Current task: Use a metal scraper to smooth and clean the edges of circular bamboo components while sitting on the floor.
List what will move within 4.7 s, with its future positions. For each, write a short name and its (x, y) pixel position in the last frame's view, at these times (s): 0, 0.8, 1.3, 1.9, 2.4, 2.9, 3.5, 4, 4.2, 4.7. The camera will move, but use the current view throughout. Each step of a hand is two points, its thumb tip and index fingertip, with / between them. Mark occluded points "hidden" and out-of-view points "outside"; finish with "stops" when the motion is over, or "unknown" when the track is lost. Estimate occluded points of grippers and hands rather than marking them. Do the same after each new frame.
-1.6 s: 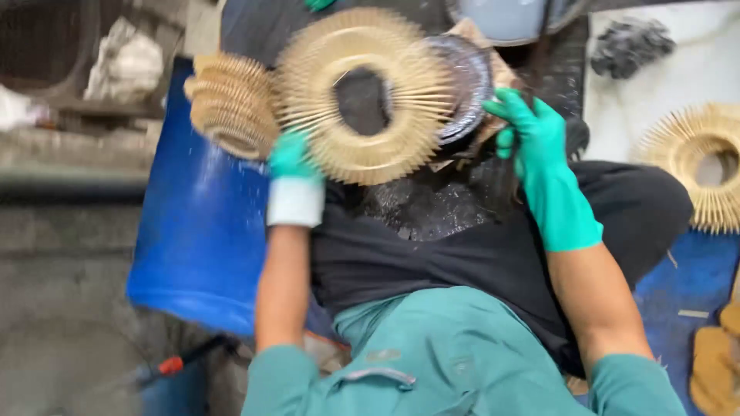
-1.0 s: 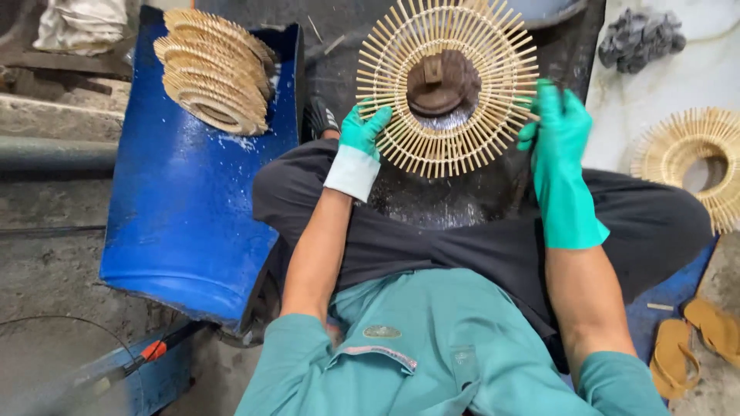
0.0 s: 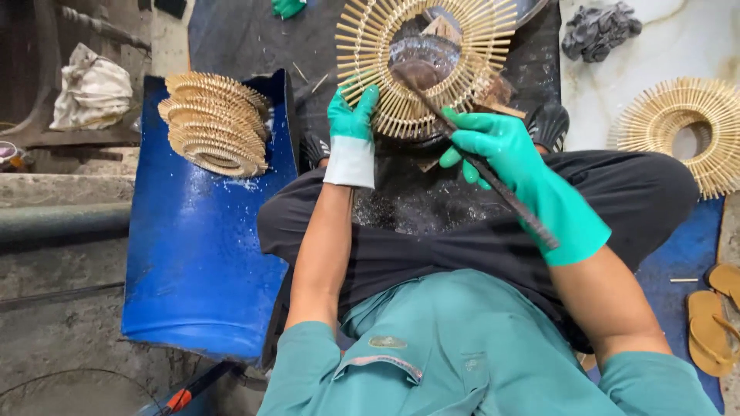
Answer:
spoked bamboo ring: (425, 46) (415, 34) (419, 39) (426, 41) (411, 43) (413, 44) (413, 47) (419, 46) (413, 45) (417, 56)
long metal scraper: (474, 157) (488, 173) (473, 148) (476, 157) (467, 156) (471, 149) (472, 149) (477, 164) (473, 151) (478, 168)
left hand: (375, 86)/(366, 72) (369, 86)/(356, 70) (382, 91)/(366, 69) (372, 86)/(360, 68) (363, 90)/(349, 74) (371, 93)/(355, 74) (373, 98)/(356, 79) (368, 90)/(354, 72) (376, 97)/(361, 78) (367, 96)/(354, 80)

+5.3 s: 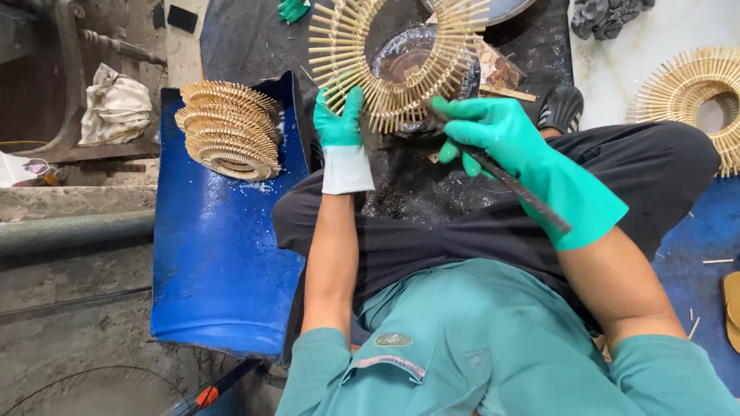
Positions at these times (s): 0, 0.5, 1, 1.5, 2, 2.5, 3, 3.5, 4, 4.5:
spoked bamboo ring: (400, 39) (404, 45) (406, 41) (395, 43) (403, 51) (400, 45) (333, 31) (402, 62) (412, 67) (401, 66)
long metal scraper: (486, 162) (465, 140) (469, 156) (463, 138) (469, 155) (468, 137) (524, 64) (482, 57) (487, 49) (478, 36)
left hand: (356, 88)/(342, 74) (366, 93)/(352, 76) (359, 90)/(346, 76) (365, 99)/(345, 81) (356, 96)/(342, 82) (362, 92)/(347, 78) (319, 53)/(302, 38) (390, 116)/(363, 78) (381, 111)/(359, 100) (387, 86)/(350, 46)
right hand: (449, 128)/(432, 107) (450, 118)/(434, 100) (444, 127)/(428, 110) (445, 119)/(425, 96) (444, 129)/(429, 114) (449, 110)/(438, 89) (518, 25)/(519, 9) (458, 53)/(470, 45) (459, 41)/(481, 19) (453, 54)/(478, 24)

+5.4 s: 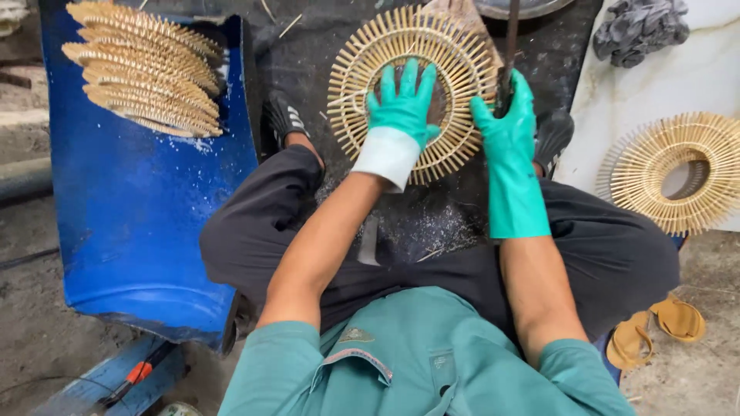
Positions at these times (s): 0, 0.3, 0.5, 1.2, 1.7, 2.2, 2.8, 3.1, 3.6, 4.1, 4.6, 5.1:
spoked bamboo ring: (413, 95) (414, 97) (413, 92) (415, 103) (399, 70) (404, 75) (405, 71) (406, 66) (405, 71) (408, 66) (415, 72) (412, 61)
long metal scraper: (508, 69) (504, 74) (505, 71) (506, 77) (619, 106) (494, 157) (501, 171) (503, 179) (497, 181) (491, 188) (497, 176) (499, 159)
round metal turntable: (416, 102) (416, 102) (416, 102) (416, 102) (405, 67) (411, 74) (414, 71) (415, 68) (413, 70) (416, 64) (422, 71) (418, 57)
left hand: (439, 127)/(433, 61) (437, 133)/(435, 65) (432, 131)/(436, 64) (427, 131)/(435, 71) (402, 100)/(388, 40) (409, 109)/(408, 46) (413, 107)/(422, 49) (415, 104)/(428, 49) (412, 93)/(425, 50) (420, 98)/(429, 38) (412, 107)/(432, 43) (417, 94)/(424, 37)
right hand: (474, 100)/(512, 68) (472, 100)/(510, 72) (470, 104)/(508, 76) (467, 107)/(509, 82) (610, 112)/(629, 87) (501, 144)/(497, 126) (507, 148)/(502, 135) (511, 146)/(500, 136) (501, 144)/(492, 130) (498, 150)/(490, 139) (500, 140)/(492, 132) (502, 138)/(496, 126)

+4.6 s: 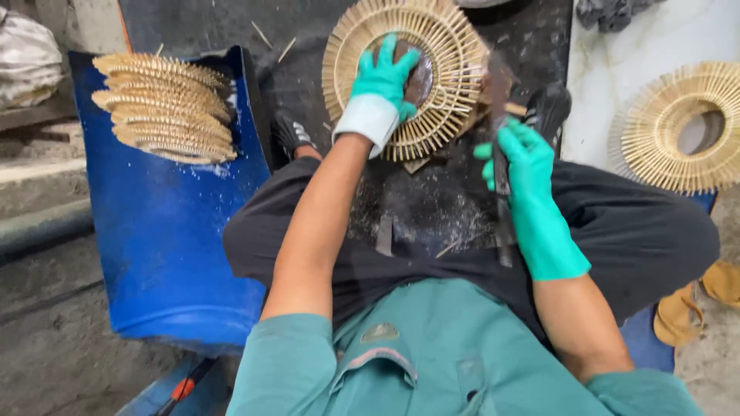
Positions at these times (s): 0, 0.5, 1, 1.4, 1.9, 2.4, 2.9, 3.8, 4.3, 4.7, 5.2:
long metal scraper: (501, 162) (497, 145) (484, 160) (501, 170) (492, 154) (494, 158) (497, 173) (505, 170) (492, 160) (482, 170) (494, 170)
left hand: (406, 110)/(413, 45) (409, 97)/(405, 42) (409, 106)/(401, 46) (405, 110)/(403, 50) (413, 110)/(399, 51) (408, 108)/(395, 50) (408, 104)/(399, 50) (408, 119)/(405, 63) stops
right hand: (496, 126)/(488, 119) (496, 123)/(491, 112) (477, 131)/(472, 120) (500, 136)/(494, 128) (492, 127)/(486, 121) (486, 128)/(479, 122) (494, 140)/(487, 129) (502, 135)/(494, 128) (492, 131)/(486, 123) (478, 139)/(470, 132) (493, 140)/(484, 139)

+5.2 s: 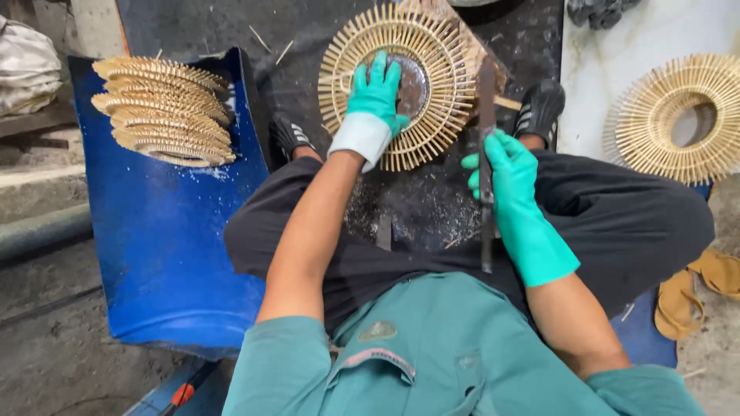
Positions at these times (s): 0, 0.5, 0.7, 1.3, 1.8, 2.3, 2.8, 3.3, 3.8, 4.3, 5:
spoked bamboo ring: (397, 87) (394, 83) (392, 88) (391, 91) (390, 82) (392, 76) (390, 83) (400, 96) (399, 98) (398, 107) (411, 111)
long metal scraper: (486, 165) (471, 154) (471, 152) (470, 153) (477, 145) (492, 169) (489, 166) (472, 61) stops
round metal turntable: (405, 86) (400, 83) (401, 90) (398, 91) (397, 83) (397, 74) (397, 85) (398, 100) (396, 106) (397, 117) (415, 122)
left hand: (402, 121)/(394, 58) (402, 122)/(383, 62) (398, 124)/(390, 63) (401, 115)/(403, 64) (395, 110)/(407, 67) (391, 112)/(407, 67) (400, 115)/(393, 58) (352, 128)/(345, 106) (361, 113)/(344, 76) (377, 95)/(363, 57) (392, 106)/(387, 66)
right hand: (487, 136)/(478, 135) (475, 128)/(469, 121) (466, 130)/(461, 121) (464, 120)/(458, 114) (470, 117)/(461, 115) (490, 145)/(483, 140) (486, 135)/(479, 129) (490, 91)/(499, 64) (457, 98)/(476, 117) (431, 95)/(456, 108) (429, 66)/(455, 71)

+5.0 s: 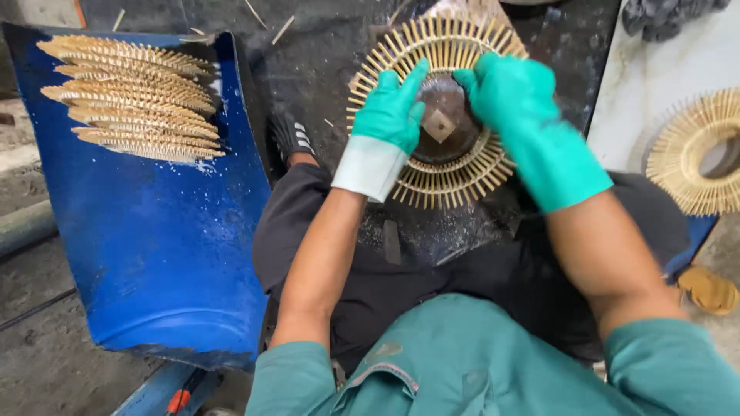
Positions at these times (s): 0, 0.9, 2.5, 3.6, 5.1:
spoked bamboo ring: (439, 112) (447, 102) (426, 79) (408, 95) (674, 160)
spoked bamboo ring: (148, 143) (148, 143) (148, 143) (148, 143) (405, 104)
round metal turntable: (439, 122) (447, 110) (406, 92) stops
left hand: (418, 103)/(420, 58) (426, 87)/(413, 52) (429, 158)/(443, 132) (332, 115)/(319, 96) (464, 121)/(428, 51)
right hand: (465, 63)/(491, 71) (461, 54)/(490, 60) (573, 9)/(584, 5) (481, 80)/(491, 86) (637, 187)/(617, 183)

